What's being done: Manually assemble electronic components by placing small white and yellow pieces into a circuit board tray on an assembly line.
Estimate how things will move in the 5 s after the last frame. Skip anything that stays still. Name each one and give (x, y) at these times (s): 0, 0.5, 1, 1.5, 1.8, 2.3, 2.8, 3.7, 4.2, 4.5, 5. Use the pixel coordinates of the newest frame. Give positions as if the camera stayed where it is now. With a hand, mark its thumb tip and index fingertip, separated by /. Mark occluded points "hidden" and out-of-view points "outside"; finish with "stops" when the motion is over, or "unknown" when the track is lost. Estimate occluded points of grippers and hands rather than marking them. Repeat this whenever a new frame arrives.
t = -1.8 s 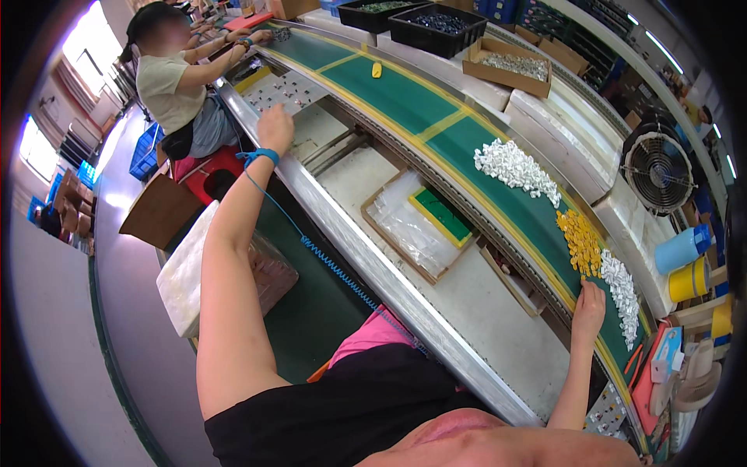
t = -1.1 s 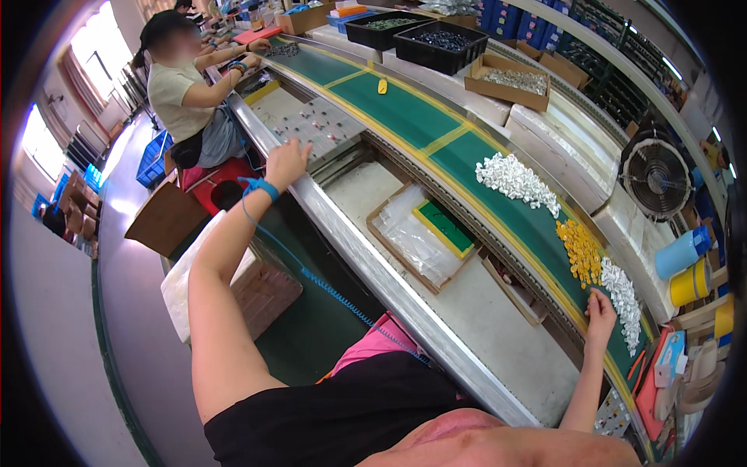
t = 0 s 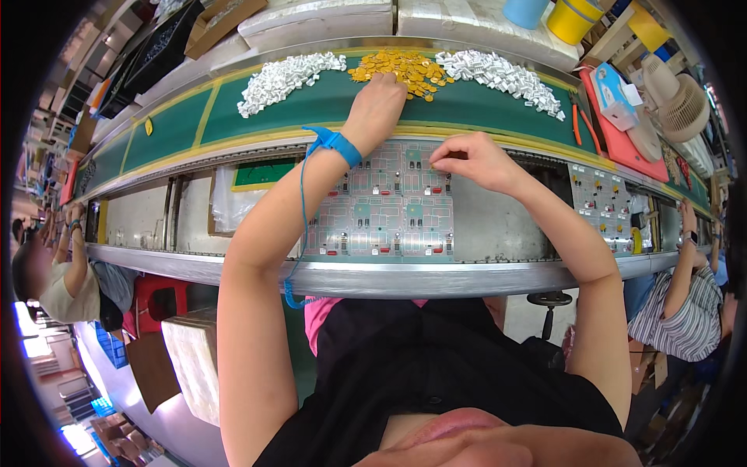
yellow disc component: (431, 163) (402, 159) stops
yellow disc component: hidden hidden hidden hidden hidden (400, 96) (403, 97) (406, 175) (404, 214) stops
yellow disc component: hidden hidden hidden (392, 90) (370, 88) (352, 144) (354, 152) hidden hidden hidden hidden
yellow disc component: hidden hidden hidden hidden hidden hidden hidden hidden hidden (360, 72) (333, 108)
left hand: (393, 100)/(399, 97) (400, 101)/(403, 97) (395, 89)/(394, 85) (387, 77)/(388, 80) (369, 88)/(371, 91) (351, 149)/(348, 144) (350, 158)/(345, 153) (356, 109)/(357, 97) (358, 82)/(362, 78) (350, 74)/(356, 67) (329, 106)/(332, 103)
right hand: (438, 167)/(433, 165) (408, 160)/(404, 157) (411, 159)/(405, 159) (414, 161)/(406, 161) (414, 163)/(404, 166) (408, 100)/(408, 96) (406, 103)/(410, 101) (416, 172)/(411, 173) (414, 216)/(413, 211) (416, 214)/(413, 212) (422, 216)/(412, 215)

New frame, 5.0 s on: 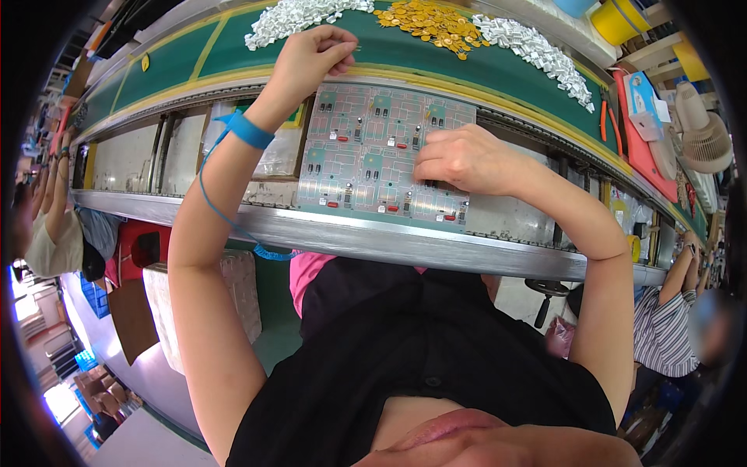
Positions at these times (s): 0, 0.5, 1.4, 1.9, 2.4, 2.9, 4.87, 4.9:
yellow disc component: (416, 176) hidden hidden hidden hidden hidden (439, 181) (439, 181)
yellow disc component: (354, 48) (316, 91) (326, 99) (336, 99) hidden hidden hidden hidden
yellow disc component: hidden hidden (442, 151) (419, 155) (378, 164) (374, 171) hidden hidden
yellow disc component: hidden hidden hidden hidden hidden (387, 21) (318, 160) (317, 161)
left hand: (350, 44)/(353, 43) (311, 91)/(315, 87) (320, 99)/(321, 93) (332, 101)/(334, 94) (335, 91)/(328, 80) (382, 23)/(381, 21) (314, 162)/(314, 155) (314, 162)/(314, 155)
right hand: (437, 177)/(426, 174) (438, 184)/(422, 177) (445, 157)/(422, 134) (432, 160)/(425, 154) (390, 165)/(385, 161) (391, 175)/(389, 171) (516, 50)/(507, 34) (517, 50)/(509, 34)

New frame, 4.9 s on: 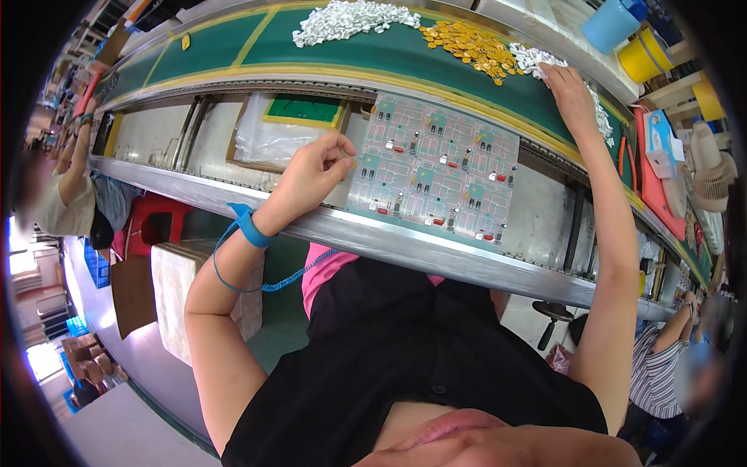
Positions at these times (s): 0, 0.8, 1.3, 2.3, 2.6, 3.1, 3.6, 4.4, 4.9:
handful of small white connectors: (544, 71) (584, 98) (579, 105) (545, 134) (512, 129) (505, 135) (534, 139) (507, 180) (496, 187)
small white connector: hidden hidden hidden (436, 46) (492, 96) (504, 123) (501, 130) stops
small white connector: hidden hidden hidden hidden hidden hidden hidden (389, 20) (486, 94)
left hand: (350, 163)/(350, 156) (359, 162)/(359, 156) (370, 101)/(362, 97) (432, 48)/(430, 43) (486, 92)/(490, 91) (498, 116)/(495, 113) (495, 126)/(495, 122) (389, 26)/(378, 21) (476, 87)/(483, 85)
right hand: (549, 81)/(543, 65) (587, 91)/(577, 83) (582, 90)/(574, 90) (539, 113)/(536, 110) (514, 130)/(511, 127) (508, 140)/(511, 136) (532, 121)/(527, 110) (513, 173)/(509, 169) (503, 193)/(501, 187)

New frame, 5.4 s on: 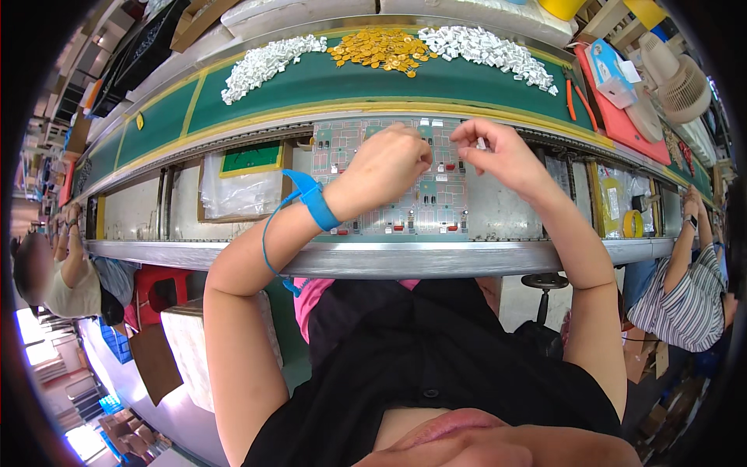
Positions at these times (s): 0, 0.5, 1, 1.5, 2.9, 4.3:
handful of small white connectors: (469, 145) (474, 147) (468, 146) (461, 141) (397, 97) (407, 163)
small white connector: (425, 160) (435, 169) (425, 177) stops
small white connector: hidden hidden hidden (331, 44) (378, 104) (375, 122)
left hand: (424, 164)/(423, 161) (428, 172)/(429, 166) (319, 50)/(327, 42) (327, 49)/(326, 47) (372, 99)/(373, 100) (356, 80)/(362, 80)
right hand: (461, 155)/(453, 143) (471, 137)/(462, 130) (466, 148)/(460, 139) (461, 134)/(454, 136) (404, 106)/(392, 98) (407, 162)/(410, 159)

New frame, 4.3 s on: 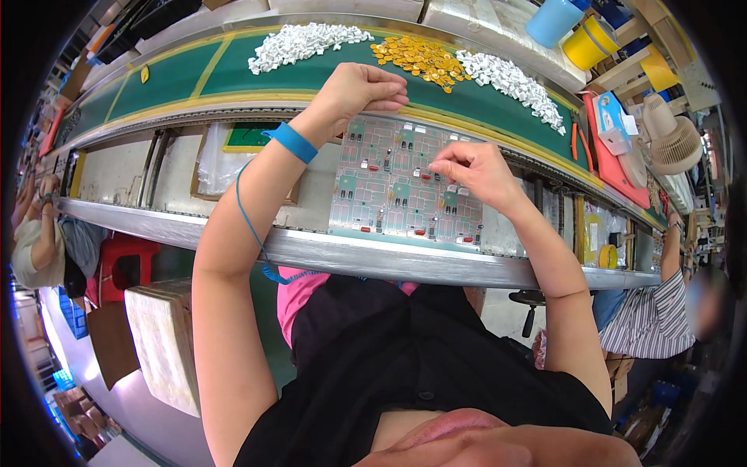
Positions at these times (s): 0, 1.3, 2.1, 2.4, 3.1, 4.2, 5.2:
handful of small white connectors: (433, 173) (455, 162) (447, 148) (431, 148) (373, 120) hidden hidden
small white connector: hidden hidden hidden hidden (335, 69) (344, 109) (361, 117)
left hand: (403, 82)/(405, 84) (401, 166)/(401, 161) (390, 131)/(391, 123) (322, 54)/(321, 54) (356, 75)/(354, 72) (362, 113)/(361, 110) (360, 77)/(356, 78)
right hand: (434, 172)/(435, 170) (452, 156)/(443, 136) (448, 143)/(440, 136) (431, 152)/(426, 144) (377, 119)/(375, 114) (436, 102)/(436, 96) (484, 84)/(488, 84)

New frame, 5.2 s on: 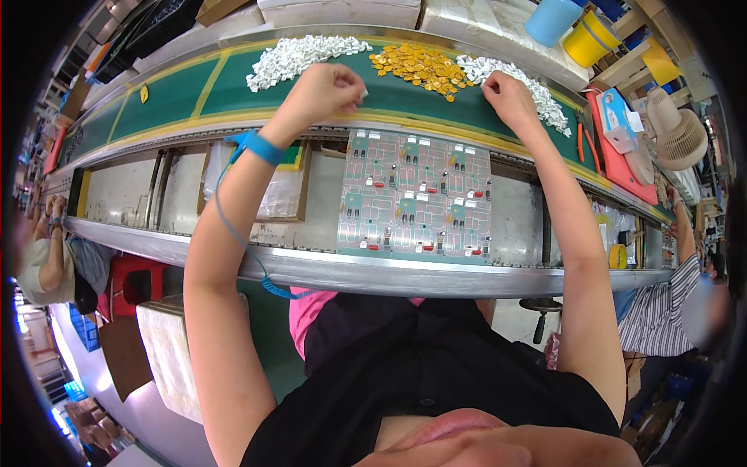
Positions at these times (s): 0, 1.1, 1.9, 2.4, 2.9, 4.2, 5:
green circuit board panel: (418, 194) (418, 194) (443, 196) (567, 219) (596, 227) (627, 230) hidden
small white connector: (364, 93) (355, 152) hidden hidden hidden hidden hidden
small white connector: (484, 84) (378, 190) hidden hidden hidden hidden hidden
left hand: (357, 89)/(354, 91) (348, 155)/(346, 147) (322, 132)/(316, 131) (323, 141)/(319, 139) (315, 145)/(312, 146) (327, 146)/(323, 144) (338, 146)/(334, 144)
right hand: (485, 87)/(489, 87) (384, 188)/(380, 181) (405, 193)/(406, 188) (544, 233)/(542, 223) (537, 252)/(537, 252) (503, 155)/(501, 142) (457, 102)/(452, 92)

